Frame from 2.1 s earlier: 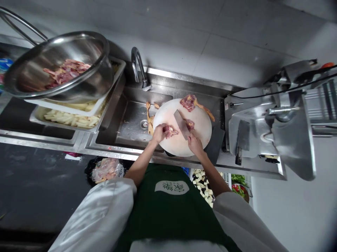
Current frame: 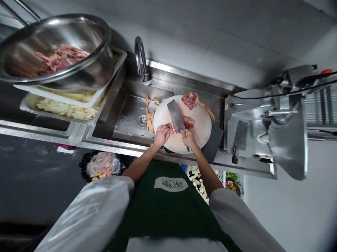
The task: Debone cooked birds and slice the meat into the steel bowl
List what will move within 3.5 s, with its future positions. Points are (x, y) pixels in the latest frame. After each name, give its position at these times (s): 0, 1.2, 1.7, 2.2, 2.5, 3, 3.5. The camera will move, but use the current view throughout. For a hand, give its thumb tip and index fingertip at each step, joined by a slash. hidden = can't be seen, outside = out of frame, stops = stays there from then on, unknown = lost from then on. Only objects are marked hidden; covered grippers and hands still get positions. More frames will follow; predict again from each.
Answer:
steel cleaver: (177, 119) (200, 132) (195, 130) (177, 122) (185, 103) (171, 120) (181, 109)
red poultry meat piece: (170, 129) (182, 124) (180, 125) (175, 127) (175, 127) (170, 128) (173, 128)
left hand: (170, 131)/(171, 131) (178, 129)/(179, 126) (178, 128)/(177, 125) (146, 132)/(147, 133) (137, 139)/(137, 140) (167, 133)/(169, 132) (152, 130)/(154, 130)
right hand: (182, 129)/(181, 131) (200, 147)/(197, 151) (195, 146)/(193, 148) (181, 134)/(180, 135) (184, 130)/(184, 128) (176, 136)/(176, 136) (181, 134)/(181, 133)

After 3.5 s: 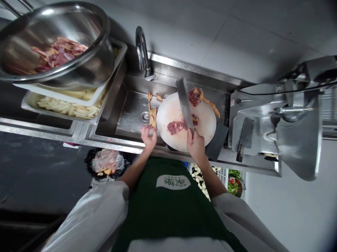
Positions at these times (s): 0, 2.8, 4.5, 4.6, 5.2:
steel cleaver: (185, 106) (197, 132) (195, 115) (199, 96) (179, 123)
red poultry meat piece: (177, 127) (168, 122) (174, 123) (175, 123) (171, 127)
left hand: (156, 128)/(157, 128) (159, 124)/(152, 126) (166, 127)/(161, 125) (166, 127)/(160, 126) (144, 136)/(141, 138)
right hand: (186, 133)/(185, 132) (200, 146)/(198, 148) (197, 135)/(199, 133) (195, 132)/(198, 129) (185, 137)/(187, 134)

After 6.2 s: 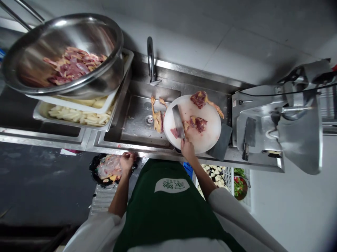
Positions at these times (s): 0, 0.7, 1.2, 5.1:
steel cleaver: (179, 123) (188, 112) hidden (201, 134)
red poultry meat piece: (176, 132) (176, 132) (177, 132) (41, 61)
left hand: (132, 153)/(130, 153) (144, 139)/(144, 140) (177, 137)/(177, 135) (41, 34)/(42, 31)

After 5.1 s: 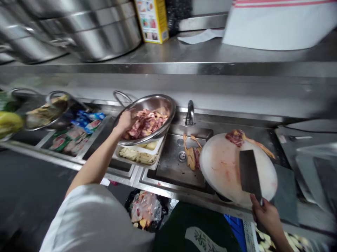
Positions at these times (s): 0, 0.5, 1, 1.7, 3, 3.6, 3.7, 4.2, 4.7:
steel cleaver: (251, 176) (258, 184) (276, 201) (273, 184) (239, 164) (235, 163) (235, 162) (249, 159) (235, 162)
bird leg with yellow foot: (245, 139) (247, 137) (239, 139) hidden (224, 175) (217, 171) (215, 171) stops
left hand: (138, 115)/(137, 112) (232, 134)/(235, 134) (240, 141)/(237, 137) unknown
right hand: (249, 192)/(253, 205) (265, 209)/(262, 213) (282, 227)/(278, 234) (281, 208)/(279, 212) (243, 185)/(237, 187) (236, 179)/(231, 181) (237, 179)/(232, 181) (247, 175)/(241, 176) (232, 177)/(227, 178)

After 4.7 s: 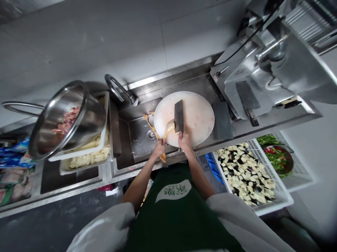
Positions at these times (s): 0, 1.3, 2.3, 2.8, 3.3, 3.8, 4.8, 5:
steel cleaver: (180, 118) (172, 124) (172, 135) (197, 143) (208, 133) (187, 117) (182, 125) (164, 97)
bird leg with yellow foot: (166, 135) (163, 135) (161, 131) (168, 100) (180, 104) stops
yellow-skinned thigh piece: hidden hidden (174, 133) (174, 133) (175, 131) (173, 123) (167, 130) (167, 130)
left hand: (167, 137)/(167, 142) (162, 139)/(163, 145) (159, 134)/(160, 138) (168, 100)/(170, 105) (168, 131)/(175, 130) (171, 126)/(167, 127) (163, 135)/(162, 136) (163, 136)/(162, 137)
right hand: (180, 132)/(179, 135) (175, 136)/(175, 137) (173, 152)/(174, 153) (194, 160)/(193, 164) (218, 151)/(217, 153) (199, 128)/(199, 129) (194, 130)/(195, 132) (183, 119)/(184, 119)

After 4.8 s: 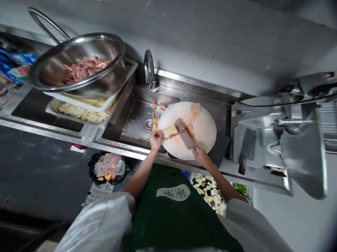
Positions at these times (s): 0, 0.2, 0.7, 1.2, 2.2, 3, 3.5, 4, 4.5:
steel cleaver: (185, 135) (187, 103) (181, 134) (171, 126) (169, 125) (165, 133) (178, 138) (166, 131) (201, 158)
yellow-skinned thigh piece: (170, 132) (170, 132) (171, 133) (169, 134) (169, 135) (165, 137) (168, 138) (168, 137) (179, 133)
left hand: (163, 133)/(161, 133) (162, 134)/(161, 134) (171, 135)/(172, 134) (146, 139)/(148, 139) (167, 139)/(168, 137) (160, 142)/(161, 140) (154, 142)/(155, 140) (168, 141)/(169, 139) (180, 136)/(179, 129)
right hand: (192, 146)/(191, 148) (191, 133)/(191, 133) (187, 148)/(187, 150) (177, 138)/(179, 136) (174, 140)/(176, 137) (171, 145)/(174, 142) (186, 154)/(187, 157) (175, 147)/(176, 144) (209, 175)/(209, 181)

